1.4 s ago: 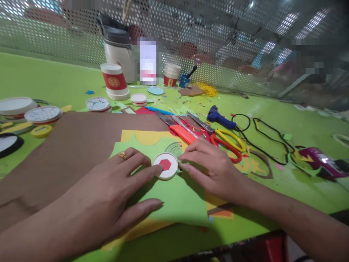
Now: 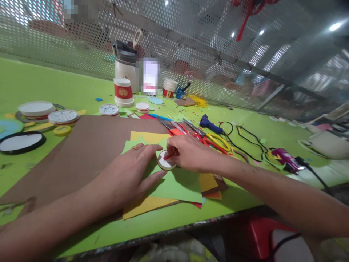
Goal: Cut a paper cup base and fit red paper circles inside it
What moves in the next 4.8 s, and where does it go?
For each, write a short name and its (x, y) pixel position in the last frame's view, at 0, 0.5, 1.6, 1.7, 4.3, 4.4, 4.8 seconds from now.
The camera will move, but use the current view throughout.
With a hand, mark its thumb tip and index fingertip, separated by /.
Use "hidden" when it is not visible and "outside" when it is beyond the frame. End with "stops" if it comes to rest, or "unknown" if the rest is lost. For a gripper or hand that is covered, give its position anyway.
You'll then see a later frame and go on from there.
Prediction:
small red paper hexagon: (167, 156) (172, 139) (166, 134) stops
scissors with red and yellow handles: (207, 138) (207, 138) (212, 136) (216, 135) (203, 162) stops
left hand: (164, 171)/(161, 154) (174, 139)/(170, 146) (168, 131)/(166, 138) (170, 132)/(167, 140) stops
right hand: (172, 158)/(171, 157) (165, 147)/(171, 134) (216, 141)/(210, 131) (220, 140)/(212, 128) (201, 170)/(192, 161) (202, 169)/(191, 161) unknown

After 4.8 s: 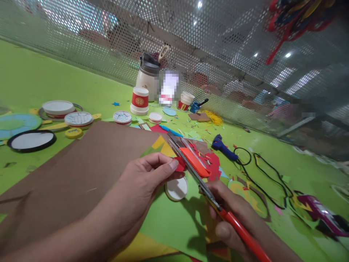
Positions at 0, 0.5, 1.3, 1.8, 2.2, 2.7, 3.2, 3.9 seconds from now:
small red paper hexagon: (179, 164) (180, 164) (179, 163) (178, 164) (181, 163) (181, 168) (185, 173) (186, 174)
scissors with red and yellow handles: (218, 204) (221, 203) (226, 168) (234, 170) (234, 190) (234, 202) (237, 208) (238, 210)
left hand: (182, 161)/(179, 171) (183, 161)/(179, 170) (184, 163)/(179, 167) (186, 164)/(180, 169) (185, 164)/(186, 174) (188, 170)/(186, 179) (189, 174)/(188, 190) (191, 175)/(190, 188)

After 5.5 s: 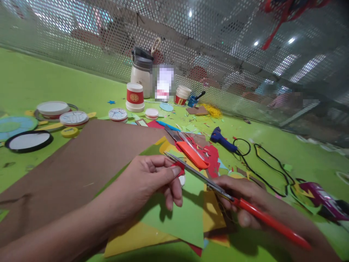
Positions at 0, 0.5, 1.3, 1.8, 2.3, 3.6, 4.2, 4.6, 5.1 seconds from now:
small red paper hexagon: (179, 169) (179, 169) (179, 165) (177, 158) (184, 169) (193, 171) (189, 171) (189, 179) (185, 169)
scissors with red and yellow handles: (231, 199) (231, 199) (223, 184) (209, 181) (227, 211) stops
left hand: (185, 167)/(179, 185) (185, 166)/(179, 184) (181, 163)/(184, 180) (177, 157)/(174, 164) (185, 170)/(183, 179) (195, 185)/(187, 162) (191, 180)/(187, 166) (191, 175)/(189, 177) (186, 172)/(183, 163)
right hand: (245, 222)/(211, 199) (248, 225)/(212, 198) (214, 195)/(208, 179) (214, 187)/(206, 174) (209, 174)/(203, 173) (199, 168)/(199, 173) (196, 175)/(197, 178) (193, 179)/(195, 184) (188, 177)/(189, 179)

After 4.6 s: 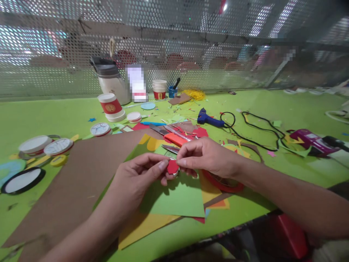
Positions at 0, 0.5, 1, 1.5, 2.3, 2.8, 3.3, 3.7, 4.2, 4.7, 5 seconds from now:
small red paper hexagon: (172, 167) (168, 159) (169, 159) (171, 165) (170, 165) (161, 157) (145, 147) (139, 143) (128, 139) (134, 141) (135, 142)
scissors with red and yellow handles: (216, 182) (216, 182) (216, 182) (216, 182) (216, 182) (216, 182) (202, 161) (215, 162) (174, 173) (173, 167) (171, 169)
left hand: (172, 162)/(172, 165) (169, 162)/(166, 154) (171, 166)/(169, 158) (171, 163)/(171, 166) (168, 161)/(171, 166) (162, 155)/(163, 159) (146, 144)/(146, 151) (142, 141)/(138, 148) (127, 136)/(128, 143) (134, 137)/(135, 146) (135, 138)/(135, 148)
right hand: (176, 165)/(179, 169) (171, 165)/(174, 166) (173, 163)/(178, 163) (176, 165)/(178, 166) (175, 170)/(180, 170) (208, 160)/(204, 153) (219, 170)/(201, 158) (219, 180)/(200, 161) (173, 193)/(172, 174) (177, 182)/(174, 171) (176, 182)/(174, 173)

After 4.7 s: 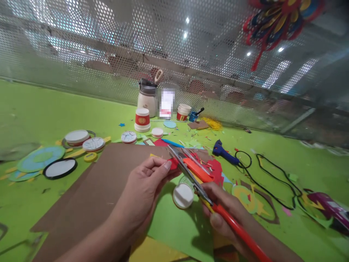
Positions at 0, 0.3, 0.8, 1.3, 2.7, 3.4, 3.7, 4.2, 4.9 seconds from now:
small red paper hexagon: (173, 164) (173, 164) (173, 165) (172, 167) (173, 168) (173, 168) (173, 167) (174, 166) (189, 181)
scissors with red and yellow handles: (210, 203) (208, 204) (208, 206) (208, 206) (209, 207) (209, 207) (209, 206) (216, 188) (230, 218)
left hand: (175, 161)/(173, 168) (174, 162)/(171, 169) (175, 162)/(172, 169) (175, 163)/(171, 171) (176, 164)/(173, 170) (175, 164)/(170, 171) (175, 166)/(171, 171) (173, 164)/(174, 167) (187, 180)/(189, 185)
right hand: (211, 218)/(196, 201) (210, 218)/(196, 203) (210, 217)/(196, 203) (211, 218)/(196, 202) (208, 220)/(194, 204) (205, 221)/(195, 204) (202, 218)/(195, 204) (215, 195)/(210, 180) (208, 185)/(203, 184)

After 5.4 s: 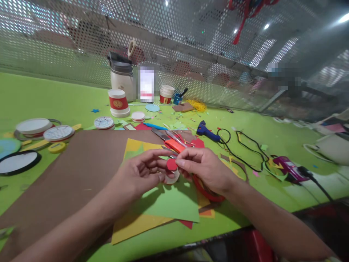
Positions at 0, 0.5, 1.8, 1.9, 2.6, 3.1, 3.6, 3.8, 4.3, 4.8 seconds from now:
small red paper hexagon: (172, 165) (172, 166) (170, 171) (169, 168) (170, 166) (170, 166) (164, 165) (162, 161) (158, 160) (156, 156)
scissors with red and yellow handles: (201, 186) (201, 186) (201, 186) (201, 186) (201, 186) (201, 186) (201, 186) (201, 186) (195, 172) hidden
left hand: (173, 173)/(173, 153) (178, 176)/(175, 165) (171, 167)/(171, 173) (169, 165)/(171, 170) (170, 167)/(171, 173) (170, 166)/(169, 172) (168, 164)/(165, 170) (166, 159)/(162, 164) (160, 157)/(159, 162) (159, 154)/(158, 156)
right hand: (175, 164)/(178, 168) (175, 165)/(178, 171) (178, 160)/(178, 171) (178, 158)/(177, 169) (177, 164)/(175, 169) (173, 170)/(175, 172) (174, 168)/(173, 169) (203, 170)/(198, 164) (209, 180)/(192, 161) unknown

